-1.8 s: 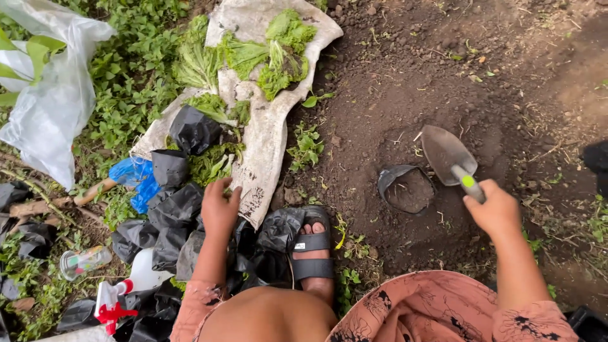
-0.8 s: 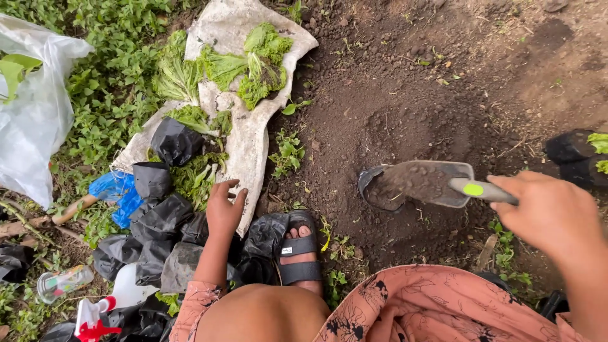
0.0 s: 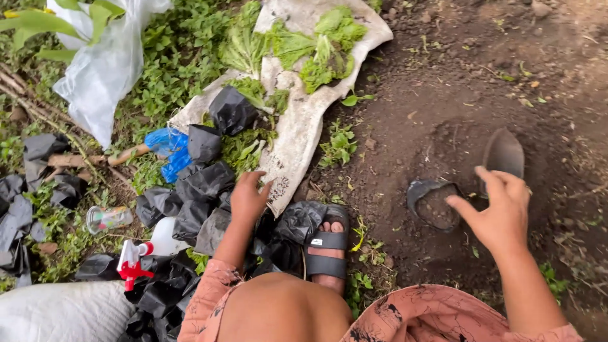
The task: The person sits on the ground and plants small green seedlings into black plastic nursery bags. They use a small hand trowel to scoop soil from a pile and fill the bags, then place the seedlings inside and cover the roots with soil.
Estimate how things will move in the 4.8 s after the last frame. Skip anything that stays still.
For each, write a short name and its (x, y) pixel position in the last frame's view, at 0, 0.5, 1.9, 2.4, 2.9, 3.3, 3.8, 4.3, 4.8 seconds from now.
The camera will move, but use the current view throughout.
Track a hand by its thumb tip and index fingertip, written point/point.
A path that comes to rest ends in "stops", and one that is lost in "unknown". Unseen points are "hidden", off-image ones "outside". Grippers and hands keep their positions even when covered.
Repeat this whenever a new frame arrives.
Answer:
bunch of empty black nursery bags: (195, 204) (195, 204) (195, 204) (197, 195) (177, 173) (193, 200) stops
small clump of lettuce leaves: hidden hidden (319, 172) (303, 175) (303, 175) (303, 175) (303, 175) (303, 175) hidden
bunch of green lettuce seedlings: hidden hidden hidden (248, 237) (248, 237) (251, 243) (255, 251) (255, 240) (293, 177)
left hand: (269, 183)/(264, 175) (238, 179)/(238, 157) (299, 245)/(289, 218) (200, 229)/(188, 220) (158, 211)/(143, 203) (258, 246)/(263, 240) (254, 234)/(249, 232) (245, 246)/(249, 242) (289, 181)/(271, 162)
right hand: (456, 201)/(481, 170) (445, 208)/(445, 179) (318, 182)/(324, 175) (328, 229)/(324, 218) (326, 248)/(322, 240) (326, 258)/(323, 250) (340, 267)/(338, 261) (353, 266)/(348, 259) (344, 261)/(340, 256)

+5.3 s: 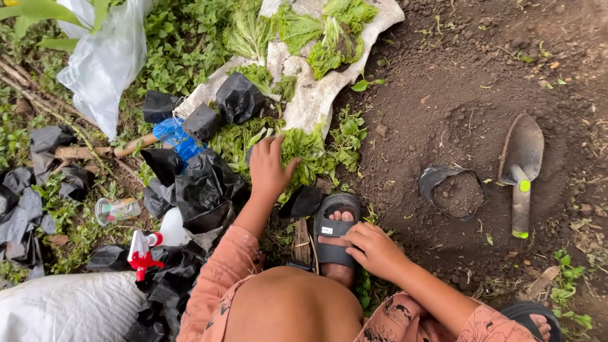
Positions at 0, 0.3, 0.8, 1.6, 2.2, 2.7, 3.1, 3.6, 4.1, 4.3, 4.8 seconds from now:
metal hand trowel with grey and green handle: (521, 174) (521, 174) (521, 174) (521, 174) (521, 174) (521, 174) (521, 174) (521, 174) (521, 174) (508, 176) (584, 217)
small green lettuce seedling: hidden (306, 146) (326, 160) (356, 183) (383, 186) (451, 180) (447, 178) (444, 182) (458, 187) stops
left hand: (298, 159)/(282, 138) (300, 144)/(296, 142) (322, 162)/(318, 147) (339, 190)/(341, 165) (387, 184)/(379, 175) (451, 182)/(450, 175) (455, 187)/(457, 176) (447, 190)/(454, 176) (450, 207)/(467, 165) (437, 210)/(459, 166) (442, 194)/(438, 187)
right hand: (348, 249)/(344, 242) (355, 247)/(349, 237) (358, 194)/(356, 174) (365, 185)/(363, 181) (380, 211)/(389, 189) (462, 199)/(476, 179) (440, 195)/(453, 171) (441, 196)/(453, 173) (498, 199)/(515, 187) (495, 200)/(516, 194) (581, 229)/(597, 238)

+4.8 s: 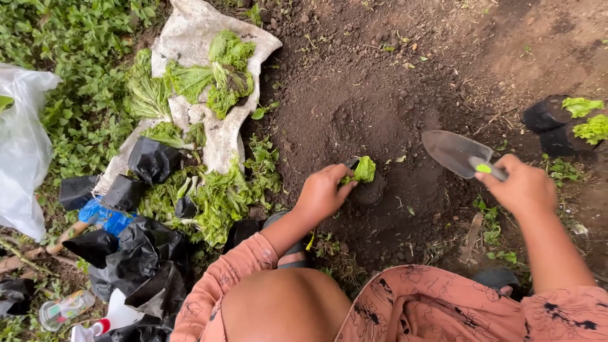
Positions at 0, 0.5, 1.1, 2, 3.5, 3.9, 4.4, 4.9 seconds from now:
metal hand trowel with grey and green handle: (472, 162) (424, 152) (419, 166) (449, 181) (410, 153) stops
black nursery bag filled with soil: (365, 185) (365, 185) (365, 185) (365, 185) (362, 178) (362, 176) stops
small green lettuce seedling: (362, 171) (377, 193) (368, 203) (360, 174) (360, 193) (362, 191) (362, 189) (368, 182)
left hand: (354, 183)/(348, 179) (362, 196)/(372, 192) (356, 201)/(369, 190) (363, 201)/(363, 157) (347, 179)/(342, 160) (349, 175)/(347, 161) (351, 179)/(344, 176) (361, 198)/(357, 178)
right hand: (476, 173)/(492, 176) (431, 165)/(440, 165) (439, 180)/(456, 173) (467, 189)/(485, 192) (375, 184)/(381, 167) (369, 170)/(371, 160) (377, 176)/(383, 167) (370, 185)/(376, 164)

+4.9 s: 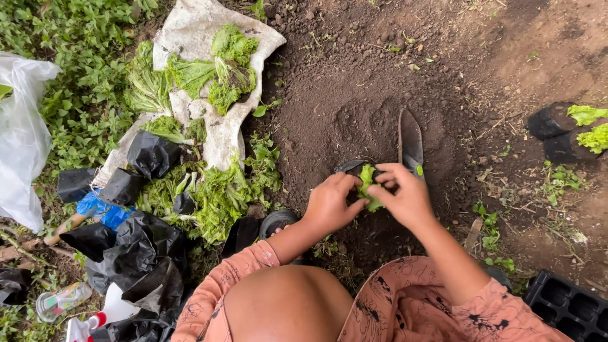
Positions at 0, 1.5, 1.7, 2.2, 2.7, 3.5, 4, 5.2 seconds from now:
black nursery bag filled with soil: (361, 177) (367, 185) (368, 185) (371, 185) (357, 182) (350, 184) (368, 197) (551, 179)
small green lettuce seedling: (369, 186) (364, 179) (365, 178) (362, 181) (357, 183) (351, 192) (367, 199) (556, 175)
left hand: (362, 201)/(358, 182) (351, 187)/(348, 166) (359, 190)/(359, 163) (363, 192)/(362, 173) (362, 191)/(361, 170) (333, 174)/(339, 171) (304, 189)/(312, 184) (426, 193)/(424, 184)
right hand: (371, 189)/(377, 168) (383, 183)/(379, 169) (382, 190)/(384, 169) (364, 202)/(376, 164) (355, 205)/(364, 157) (360, 205)/(353, 168) (374, 225)/(366, 181) (537, 187)/(575, 171)

